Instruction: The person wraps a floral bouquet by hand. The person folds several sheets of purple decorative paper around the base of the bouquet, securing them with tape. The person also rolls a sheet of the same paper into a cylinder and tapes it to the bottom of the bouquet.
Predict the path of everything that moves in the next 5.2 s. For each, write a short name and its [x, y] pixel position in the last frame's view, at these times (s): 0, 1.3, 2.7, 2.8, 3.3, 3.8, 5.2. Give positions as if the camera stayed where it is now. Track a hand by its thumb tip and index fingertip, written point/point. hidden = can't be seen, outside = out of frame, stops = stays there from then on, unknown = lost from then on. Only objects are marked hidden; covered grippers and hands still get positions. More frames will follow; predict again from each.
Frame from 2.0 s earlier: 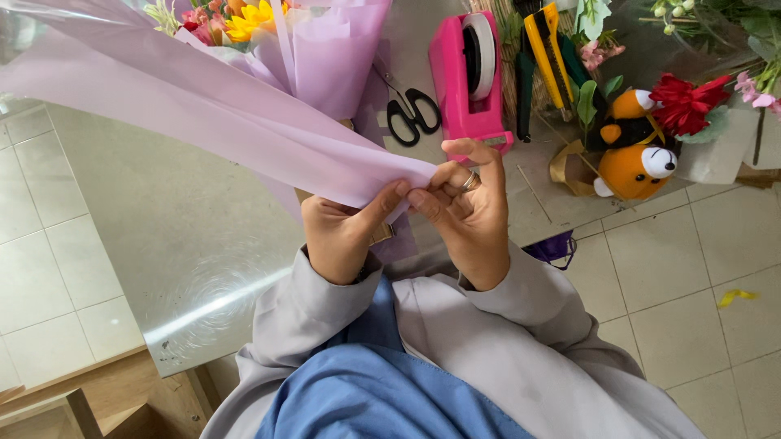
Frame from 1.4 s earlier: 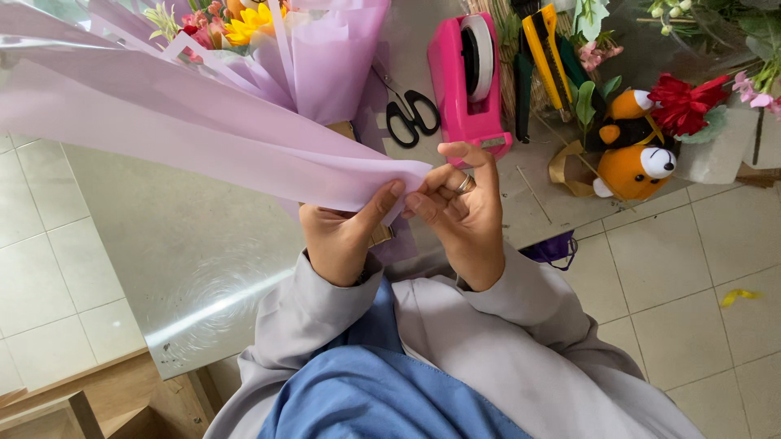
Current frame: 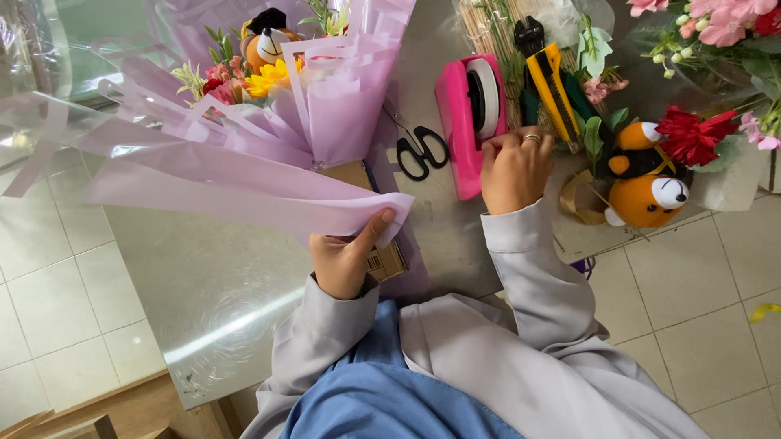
folded purple wrapping paper sheet: [232, 185] [248, 181] [244, 207] [240, 217] [244, 215] [248, 199] [196, 292]
left hand: [396, 223]/[382, 215] [404, 221]/[389, 207] [419, 239]/[394, 217] [421, 241]/[395, 217] [416, 238]/[393, 215] [412, 233]/[398, 223] [394, 243]/[371, 234]
right hand: [489, 154]/[498, 154] [517, 158]/[558, 114] [423, 243]/[473, 184] [420, 241]/[460, 184] [419, 244]/[421, 240] [424, 254]/[424, 245] [407, 262]/[417, 264]

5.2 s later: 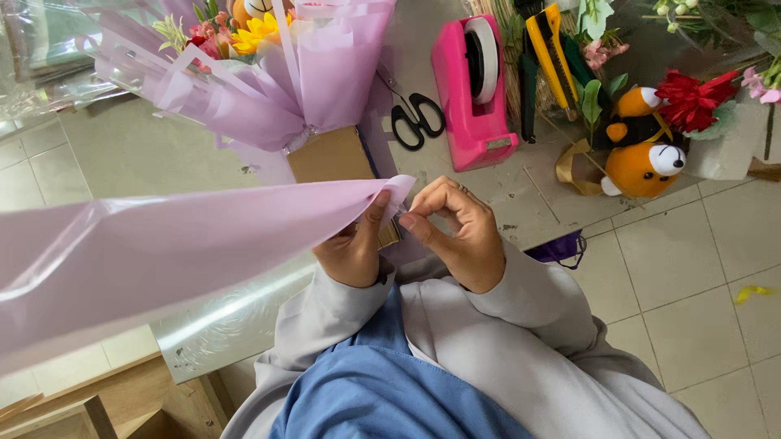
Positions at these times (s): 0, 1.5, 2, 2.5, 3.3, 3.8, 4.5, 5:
folded purple wrapping paper sheet: [183, 250] [195, 241] [196, 205] [196, 210] [220, 140] [224, 153] [235, 131] [230, 137]
left hand: [390, 206]/[366, 196] [399, 201]/[371, 191] [394, 204]/[382, 198] [401, 203]/[376, 197] [403, 197]/[390, 190] [401, 190]/[386, 181] [401, 185]/[388, 175] [399, 191]/[387, 185]
right hand: [403, 221]/[414, 224] [409, 219]/[419, 227] [411, 216]/[418, 218] [406, 212]/[408, 214] [412, 215]/[427, 189] [497, 130]/[509, 130] [509, 155]/[508, 165] [510, 156]/[505, 167]

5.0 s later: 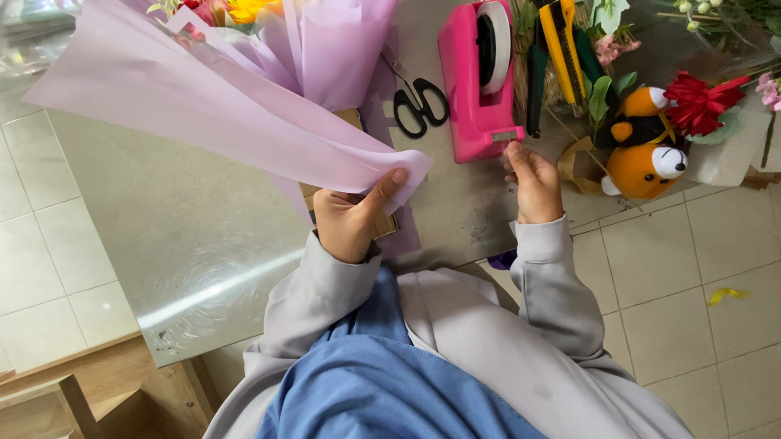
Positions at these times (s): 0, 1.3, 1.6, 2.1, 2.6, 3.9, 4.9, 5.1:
folded purple wrapping paper sheet: [226, 112] [222, 145] [230, 127] [295, 122] [363, 153] [336, 191] [370, 206] [368, 216]
left hand: [403, 181]/[391, 174] [418, 204]/[400, 186] [412, 202]/[403, 190] [431, 230]/[425, 212] [382, 226]/[392, 209] [227, 189]/[239, 168] [277, 196]/[278, 186] [277, 198]/[278, 189]
right hand: [514, 150]/[507, 161] [422, 208]/[477, 129] [433, 217]/[469, 133] [441, 244]/[494, 178] [451, 260]/[448, 259] [400, 206]/[391, 186] [351, 217]/[322, 188] [349, 222]/[332, 199]

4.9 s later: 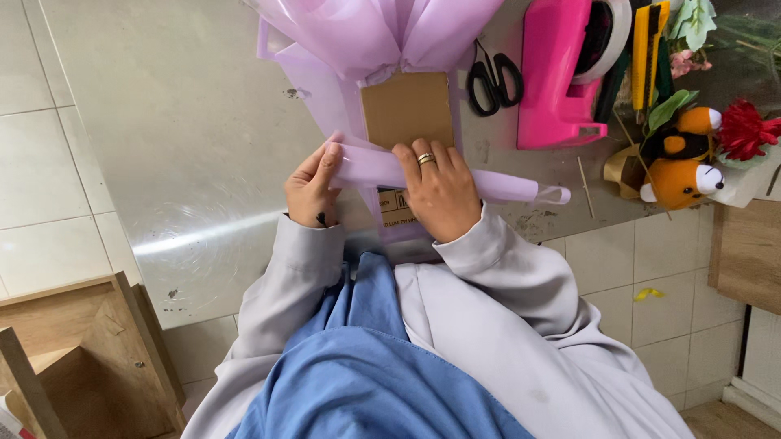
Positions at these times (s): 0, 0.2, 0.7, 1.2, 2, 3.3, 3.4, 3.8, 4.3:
folded purple wrapping paper sheet: [439, 178] [434, 188] [369, 187] [262, 199] [376, 167] [396, 171] [394, 166] [390, 163] [387, 171]
purple-wrapped bouquet with cardboard base: [393, 43] [393, 43] [393, 43] [389, 44] outside [419, 34] stops
left hand: [337, 153]/[333, 141] [336, 155]/[332, 145] [251, 166]/[251, 151] [119, 235]/[125, 214] [273, 170]/[280, 161] [302, 174]/[298, 170] [298, 174]/[293, 170] [291, 173]/[287, 171] [354, 170]/[348, 134]
right hand: [415, 187]/[400, 153] [411, 192]/[404, 165] [476, 195]/[498, 136] [458, 212]/[435, 169] outside [392, 185]/[389, 161] [401, 177]/[398, 155] [423, 169]/[420, 148] [428, 174]/[423, 156]

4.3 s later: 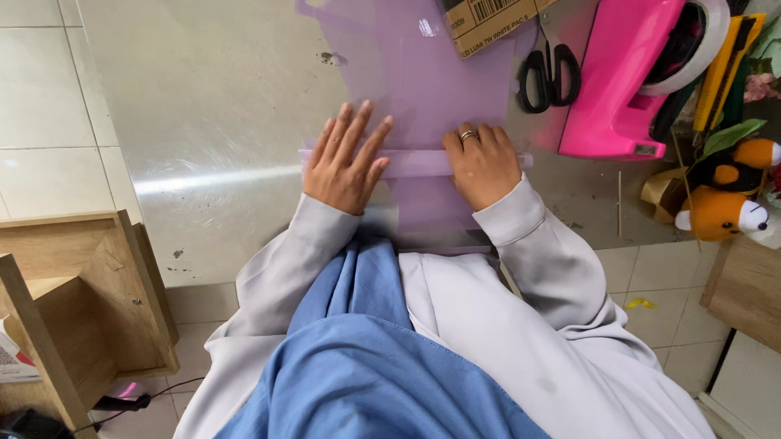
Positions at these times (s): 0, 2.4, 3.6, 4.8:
folded purple wrapping paper sheet: [417, 162] [505, 136] [478, 177] [427, 159]
left hand: [385, 161]/[384, 120] [420, 236]/[418, 198] [392, 242]/[390, 219] [406, 173]/[425, 151]
right hand: [457, 169]/[456, 150] [529, 214]/[633, 114] [578, 165]/[587, 144] [425, 177]/[424, 144]

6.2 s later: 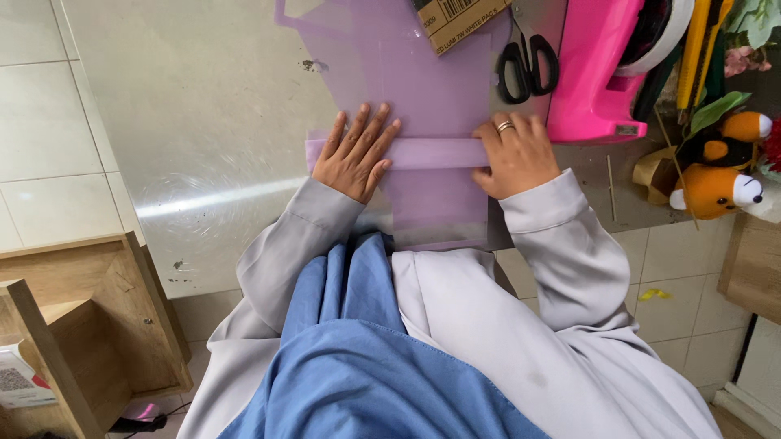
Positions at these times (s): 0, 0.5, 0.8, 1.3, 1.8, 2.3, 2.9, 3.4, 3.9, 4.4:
left hand: [393, 168]/[400, 128] [394, 168]/[407, 131] [394, 168]/[408, 132] [392, 163]/[406, 129] [393, 165]/[407, 130] [393, 163]/[409, 129] [425, 169]/[431, 126] [424, 166]/[430, 125] [347, 152]/[330, 112] [351, 151]/[332, 111]
right hand: [474, 178]/[483, 137] [509, 133]/[518, 132] [520, 119]/[522, 109] [540, 155]/[536, 142] [513, 180]/[521, 182] [454, 162]/[455, 164] [454, 164]/[455, 166] [422, 171]/[436, 129] [468, 157]/[491, 119] [361, 171]/[376, 127]

